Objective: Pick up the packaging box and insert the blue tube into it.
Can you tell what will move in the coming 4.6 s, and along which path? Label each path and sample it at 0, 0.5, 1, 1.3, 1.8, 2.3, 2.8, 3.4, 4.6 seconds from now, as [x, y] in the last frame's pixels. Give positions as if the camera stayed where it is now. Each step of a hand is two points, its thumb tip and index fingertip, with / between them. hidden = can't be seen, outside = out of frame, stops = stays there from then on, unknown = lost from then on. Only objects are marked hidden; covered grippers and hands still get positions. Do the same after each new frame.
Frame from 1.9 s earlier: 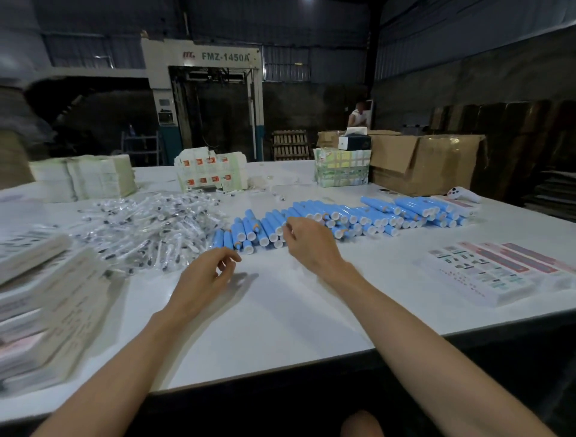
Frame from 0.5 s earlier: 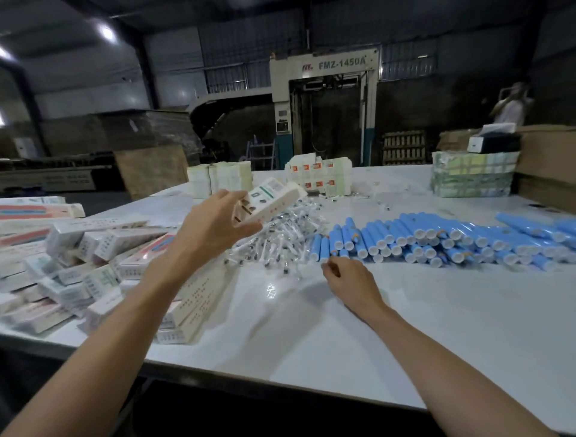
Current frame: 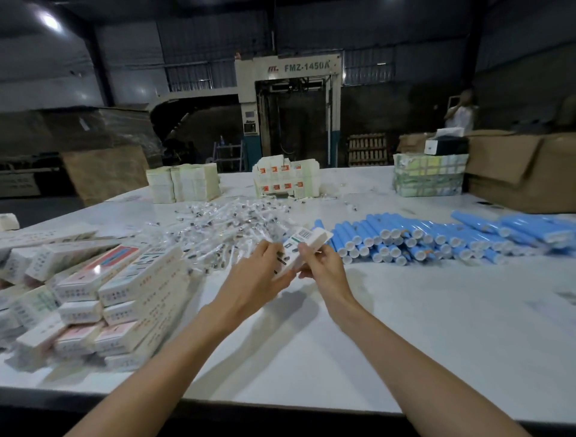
white printed packaging box: [300, 250] [268, 279] [266, 273] [269, 272] [270, 276] [268, 282] [262, 277] [227, 264] [284, 276]
blue tube: hidden hidden hidden [333, 236] [317, 204] [295, 203] hidden hidden hidden
white brush head in clear wrapper: hidden hidden hidden hidden hidden hidden hidden [268, 238] [293, 192]
left hand: [296, 268]/[281, 246] [275, 247]/[281, 258] [269, 241]/[272, 247] [269, 242]/[273, 242] [276, 245]/[277, 240] [278, 243]/[281, 240] [266, 237]/[274, 243] [207, 241]/[227, 246] [281, 251]/[285, 239]
right hand: [300, 244]/[299, 251] [322, 236]/[322, 249] [347, 243]/[344, 235] [341, 246]/[345, 228] [311, 204]/[335, 182] [287, 206]/[303, 164] [278, 228]/[274, 226] [272, 239]/[273, 240] [292, 181]/[300, 162]

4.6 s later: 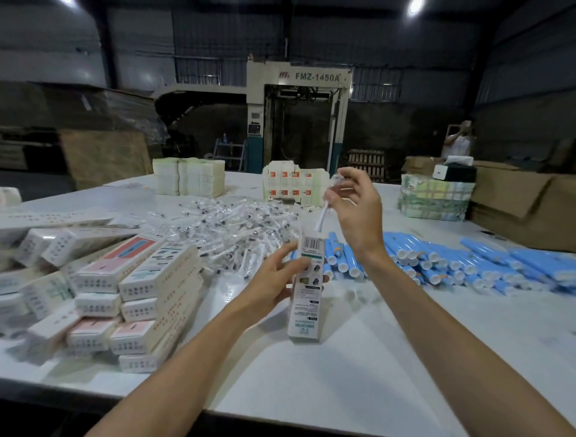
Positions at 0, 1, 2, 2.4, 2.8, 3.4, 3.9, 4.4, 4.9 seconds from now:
white printed packaging box: [308, 287] [301, 281] [298, 286] [305, 283] [309, 294] [312, 304] [316, 303] stops
left hand: [307, 261]/[309, 249] [303, 256]/[305, 244] [308, 253]/[300, 227] [309, 255]/[296, 219] [310, 259]/[311, 236] [314, 266]/[317, 248] [316, 267]/[313, 240] [319, 273]/[313, 238] [318, 269]/[312, 243]
right hand: [328, 191]/[339, 173] [303, 232]/[302, 243] [294, 228]/[323, 255] [323, 243]/[325, 234] [322, 258]/[318, 245] [328, 245]/[323, 241] [332, 240]/[322, 249] [326, 249]/[322, 251] [323, 256]/[322, 255]

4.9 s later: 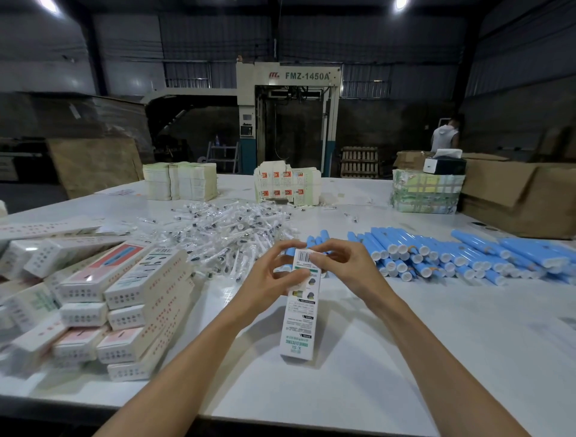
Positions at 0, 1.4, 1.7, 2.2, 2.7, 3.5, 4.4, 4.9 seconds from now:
white printed packaging box: [302, 304] [487, 259] outside outside outside hidden hidden hidden
white printed packaging box: [148, 275] [148, 275] [148, 275] [148, 275] [148, 275] [127, 280] [293, 267] [285, 288]
left hand: [307, 267]/[300, 242] [311, 292]/[318, 273] [309, 294]/[321, 280] [302, 296]/[316, 287] [307, 290]/[316, 289] [191, 253]/[162, 247] [298, 294]/[280, 263] [298, 262]/[300, 270]
right hand: [312, 254]/[310, 253] [472, 263]/[477, 259] outside outside [389, 252]/[392, 269] [296, 275]/[303, 296] [298, 260]/[294, 264] [324, 253]/[322, 260]

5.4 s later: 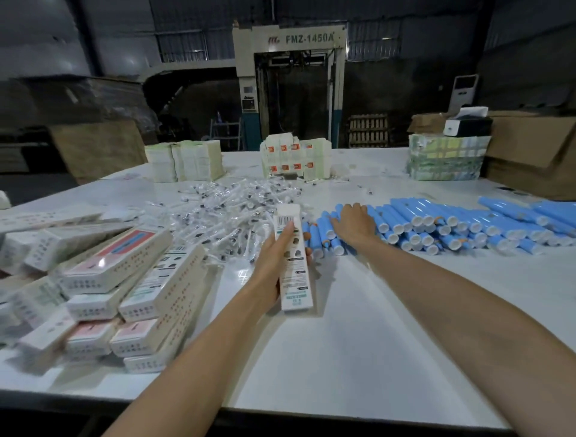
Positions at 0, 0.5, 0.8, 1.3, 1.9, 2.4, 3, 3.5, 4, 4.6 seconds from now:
white printed packaging box: [292, 259] [307, 253] [310, 256] [320, 265] [313, 260] [251, 248] [252, 245] [312, 258] [318, 260] [318, 262]
blue tube: [343, 216] [362, 205] [381, 213] [349, 168] [323, 198] hidden hidden hidden hidden hidden
white brush head in clear wrapper: hidden hidden hidden hidden hidden hidden [288, 248] [352, 166] [324, 184] hidden
left hand: [295, 227]/[300, 234] [304, 234]/[310, 228] [312, 234]/[307, 223] [327, 241]/[321, 224] [317, 235]/[318, 223] [241, 225]/[244, 224] [241, 228]/[240, 222] [313, 239]/[305, 223] [321, 242]/[312, 223] [322, 244]/[312, 223]
right hand: [336, 215]/[348, 212] [365, 207]/[376, 206] [397, 205]/[397, 205] [366, 144]/[371, 147] [318, 197]/[314, 181] [325, 225]/[317, 219] [299, 261]/[294, 256] [351, 166]/[364, 153] [319, 185]/[326, 173] [318, 205]/[315, 210]

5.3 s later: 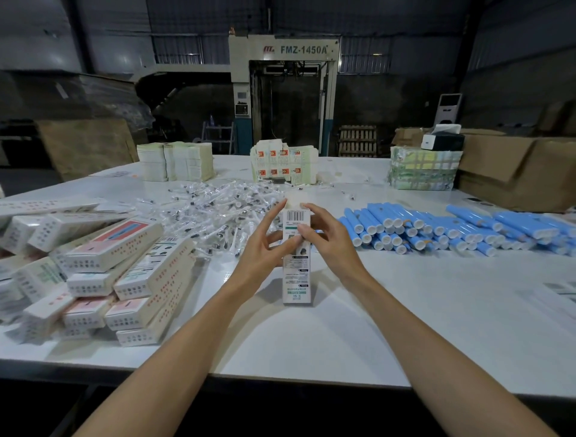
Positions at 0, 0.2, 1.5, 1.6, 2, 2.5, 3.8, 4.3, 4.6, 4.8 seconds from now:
white printed packaging box: [297, 255] [297, 260] [304, 274] [304, 273] [304, 273] [299, 263] [297, 246] [477, 244] outside outside
left hand: [299, 233]/[283, 197] [302, 237]/[292, 207] [311, 250]/[304, 220] [312, 251]/[301, 218] [313, 252]/[302, 216] [305, 243]/[295, 213] [301, 244]/[287, 233] [312, 269]/[323, 256] [306, 269]/[321, 264] [304, 270]/[320, 269]
right hand: [301, 224]/[300, 205] [301, 227]/[300, 216] [318, 214]/[318, 221] [316, 216]/[316, 220] [316, 224]/[310, 224] [307, 222]/[305, 214] [302, 262]/[305, 231] [464, 249]/[478, 229] outside outside

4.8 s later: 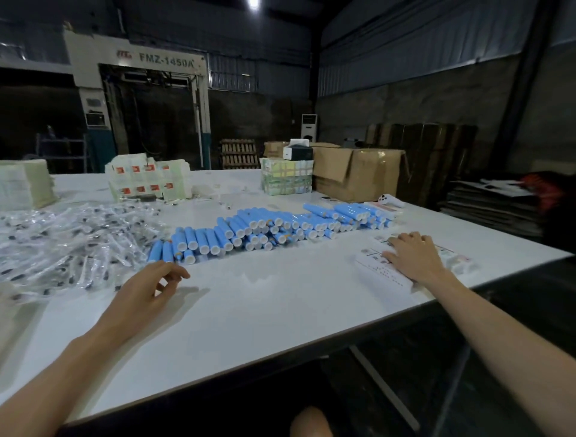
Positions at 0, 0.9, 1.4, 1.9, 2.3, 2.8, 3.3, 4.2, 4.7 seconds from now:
white packaging box with red and blue front: outside outside outside outside [47, 213] [124, 255] [95, 265] [122, 264] [131, 271]
blue tube: hidden hidden hidden hidden hidden hidden hidden [195, 237] [175, 190]
left hand: [172, 283]/[187, 279] [168, 285]/[181, 284] [90, 275]/[94, 265] outside [63, 223]/[58, 214] [110, 242]/[139, 246] [88, 254]/[119, 251] [138, 250]/[144, 246] [159, 257]/[160, 244]
right hand: [385, 250]/[391, 241] [262, 223]/[268, 236] [185, 258]/[193, 275] [185, 262]/[190, 277] [180, 263]/[185, 278] [180, 265]/[185, 277] [157, 258]/[159, 252] [190, 245]/[190, 248] [167, 189]/[188, 164]

